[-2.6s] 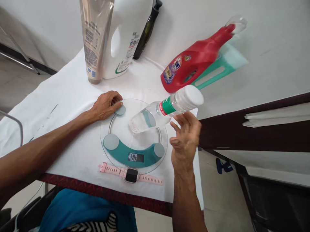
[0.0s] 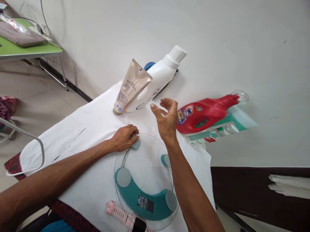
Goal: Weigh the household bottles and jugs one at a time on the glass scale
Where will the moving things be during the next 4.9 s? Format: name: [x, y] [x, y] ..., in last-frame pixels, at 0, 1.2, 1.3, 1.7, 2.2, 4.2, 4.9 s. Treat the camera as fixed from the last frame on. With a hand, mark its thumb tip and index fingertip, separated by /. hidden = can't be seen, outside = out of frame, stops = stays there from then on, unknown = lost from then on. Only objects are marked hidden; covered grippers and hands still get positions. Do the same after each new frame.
white jug with green label: [156, 81] [157, 77] [157, 76] [160, 92] [221, 99] [210, 155] [210, 155]
right hand: [152, 102]/[162, 99] [147, 75]/[141, 85] [147, 74]/[141, 84] [170, 85]/[166, 96] [262, 100]/[229, 110] [203, 192]/[207, 210] [203, 193]/[202, 198]

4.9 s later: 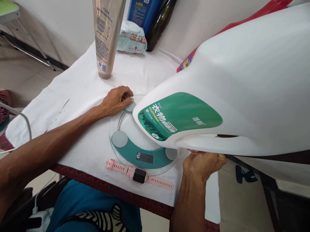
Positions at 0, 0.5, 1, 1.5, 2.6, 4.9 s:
white jug with green label: [220, 100] [220, 100] [212, 99] [267, 61] [214, 47] [214, 47]
right hand: [206, 141]/[204, 146] [256, 146]/[238, 124] [258, 133]/[232, 150] outside/[298, 100] unknown

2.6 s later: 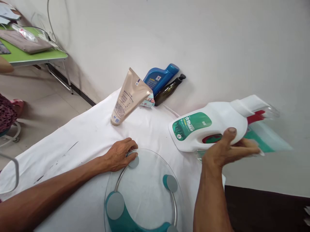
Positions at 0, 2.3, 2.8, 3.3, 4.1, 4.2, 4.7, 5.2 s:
beige squeeze tube: [129, 97] [129, 97] [129, 97] [129, 97] [129, 97] [129, 97] [129, 97] [201, 199]

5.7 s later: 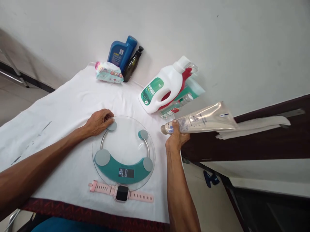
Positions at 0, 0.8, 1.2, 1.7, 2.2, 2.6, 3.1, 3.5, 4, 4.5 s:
beige squeeze tube: [203, 121] [181, 110] stops
pack of wet wipes: [109, 73] [109, 73] [104, 73] [109, 82] [112, 76] [139, 128] [139, 150] stops
right hand: [174, 119]/[177, 121] [151, 107]/[165, 96] [103, 82]/[106, 65] [103, 84]/[110, 72] [107, 80]/[116, 71] [130, 135]/[140, 118] [168, 140]/[163, 133] [171, 141]/[158, 154] [166, 141]/[160, 159] [164, 141]/[161, 159]

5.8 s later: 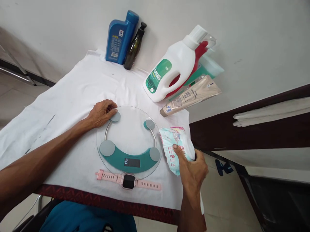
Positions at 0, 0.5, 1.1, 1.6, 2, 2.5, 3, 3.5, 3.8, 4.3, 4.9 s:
pack of wet wipes: [176, 147] [181, 142] stops
dark olive pump bottle: [135, 47] [135, 47] [135, 47] [135, 49] [142, 67] [162, 121] [157, 126] [161, 126] stops
right hand: [174, 143]/[185, 148] [161, 110]/[168, 108] [123, 60]/[134, 59] [125, 58]/[135, 54] unknown

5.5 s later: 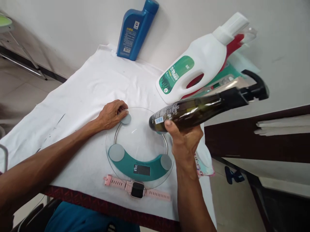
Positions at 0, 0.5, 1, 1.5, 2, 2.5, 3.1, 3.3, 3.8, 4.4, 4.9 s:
dark olive pump bottle: [199, 110] [177, 88] [185, 84] stops
blue plastic bottle: [135, 32] [135, 32] [135, 32] [133, 34] [134, 34] [130, 37] [182, 56] [195, 102] [188, 125] [188, 122] [188, 122]
right hand: [163, 120]/[172, 114] [160, 91]/[172, 94] [139, 92]/[178, 70] [128, 40]/[139, 42] [130, 45]/[137, 45] [121, 47]/[129, 41] [157, 79]/[177, 52] [168, 121]/[191, 98] [159, 137]/[178, 118] [220, 153]/[186, 157] [214, 150]/[187, 161]

